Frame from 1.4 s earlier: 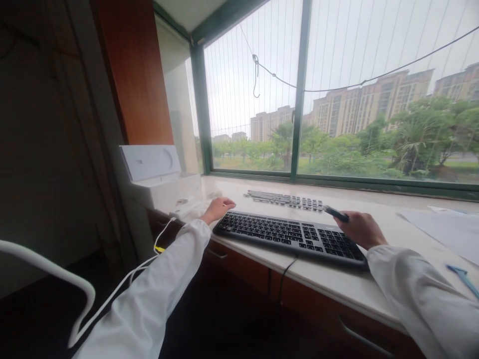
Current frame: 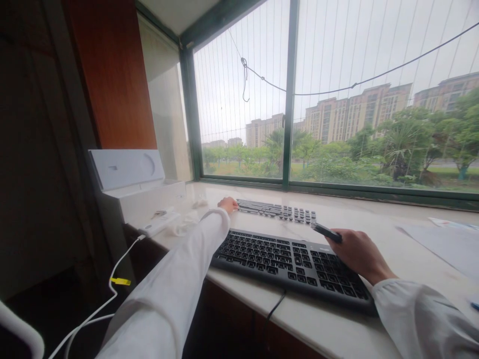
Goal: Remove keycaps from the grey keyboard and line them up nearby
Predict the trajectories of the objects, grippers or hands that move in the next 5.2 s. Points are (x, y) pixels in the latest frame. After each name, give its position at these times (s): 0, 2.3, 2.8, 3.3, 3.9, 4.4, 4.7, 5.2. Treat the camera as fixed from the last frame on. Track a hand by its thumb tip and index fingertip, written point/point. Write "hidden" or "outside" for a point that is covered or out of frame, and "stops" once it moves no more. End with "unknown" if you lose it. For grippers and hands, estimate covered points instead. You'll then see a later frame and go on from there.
dark pen-shaped prying tool: (327, 233) (227, 214) (229, 214) (223, 215) (216, 215) (218, 216) (214, 218) (207, 222)
left hand: (239, 209)/(238, 208) (199, 253)/(205, 250) stops
right hand: (328, 235)/(333, 246) (214, 214)/(212, 228) (219, 214)/(215, 223) unknown

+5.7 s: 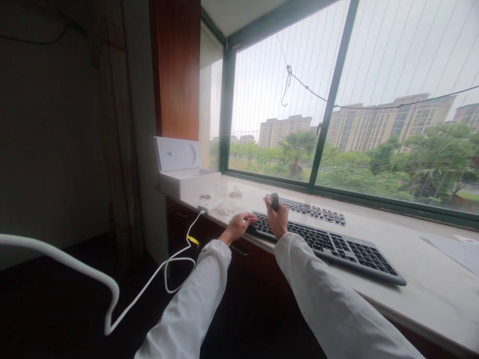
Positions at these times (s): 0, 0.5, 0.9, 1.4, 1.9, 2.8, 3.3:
dark pen-shaped prying tool: (270, 218) (273, 230) (349, 219) (365, 225) (358, 227) stops
small grey keycap: (253, 218) (252, 217) (251, 216) (255, 207) (265, 199) stops
left hand: (256, 219)/(258, 219) (254, 219)/(254, 216) (253, 219)/(255, 215) (258, 207)/(257, 206) (266, 201)/(265, 201) stops

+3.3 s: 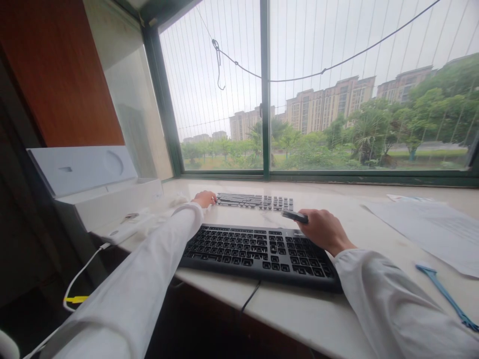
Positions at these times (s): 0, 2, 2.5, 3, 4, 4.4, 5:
dark pen-shaped prying tool: (296, 216) (203, 205) (193, 210) (183, 214) (176, 224) (198, 202) (329, 210)
left hand: (214, 204)/(216, 202) (169, 254)/(174, 250) (166, 254)/(172, 250) (168, 254)/(174, 249) (167, 249)/(175, 243) (168, 243)/(175, 239) (170, 243)/(174, 237)
right hand: (300, 217)/(300, 224) (187, 202)/(183, 218) unknown

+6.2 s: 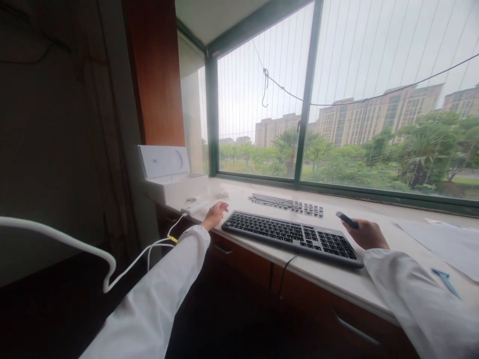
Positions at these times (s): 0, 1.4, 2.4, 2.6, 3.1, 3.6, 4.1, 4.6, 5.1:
dark pen-shaped prying tool: (347, 219) (351, 221) (350, 222) (350, 222) (350, 221) (343, 219) (338, 221) stops
small grey keycap: (226, 207) (221, 204) (223, 206) (223, 206) (224, 206) (227, 201) (243, 197) (249, 196) (252, 197)
left hand: (226, 205)/(227, 207) (220, 204)/(223, 203) (224, 207)/(224, 204) (225, 208)/(224, 205) (226, 206)/(223, 204) (230, 201)/(228, 201) (245, 201)/(244, 200) (249, 201)/(250, 199) (250, 200)/(251, 199)
right hand: (342, 223)/(346, 231) (344, 223)/(347, 230) (344, 223)/(346, 230) (344, 224)/(347, 231) (343, 223)/(348, 231) (339, 223)/(344, 230) (335, 224)/(339, 229) stops

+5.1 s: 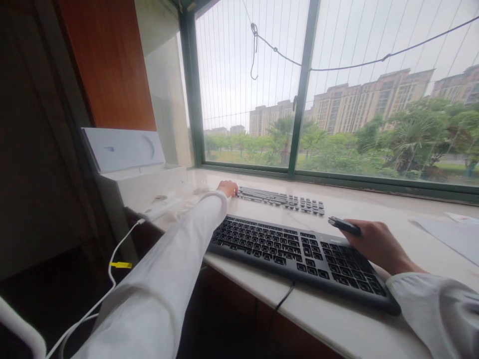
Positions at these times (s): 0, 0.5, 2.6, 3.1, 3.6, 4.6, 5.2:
dark pen-shaped prying tool: (344, 226) (344, 226) (216, 200) (211, 201) (207, 202) (192, 213) (195, 239)
small grey keycap: hidden hidden hidden hidden hidden (187, 230) (190, 221)
left hand: (234, 196)/(236, 195) (231, 195)/(235, 193) (192, 235)/(199, 232) (193, 235)/(199, 232) (194, 236)/(199, 232) (191, 231)/(196, 228) (192, 221)/(194, 219)
right hand: (339, 227)/(346, 237) (337, 227)/(345, 236) (205, 199)/(201, 208) unknown

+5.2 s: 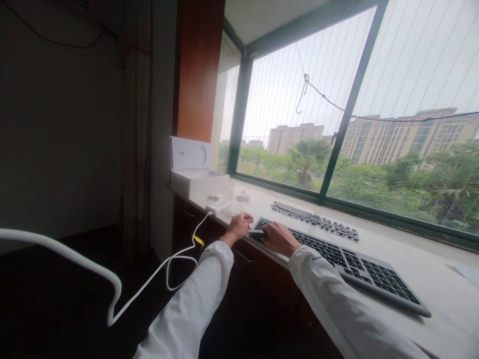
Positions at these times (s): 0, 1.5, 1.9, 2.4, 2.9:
dark pen-shaped prying tool: (258, 234) (370, 238) (368, 240) stops
small grey keycap: (250, 220) (262, 201) (266, 204) (269, 205) (271, 205)
left hand: (252, 220)/(252, 219) (264, 200)/(263, 200) (267, 207)/(266, 207) (270, 207)/(270, 206) (271, 206)/(271, 206)
right hand: (264, 236)/(263, 239) (372, 242)/(370, 244) (371, 244)/(369, 247) stops

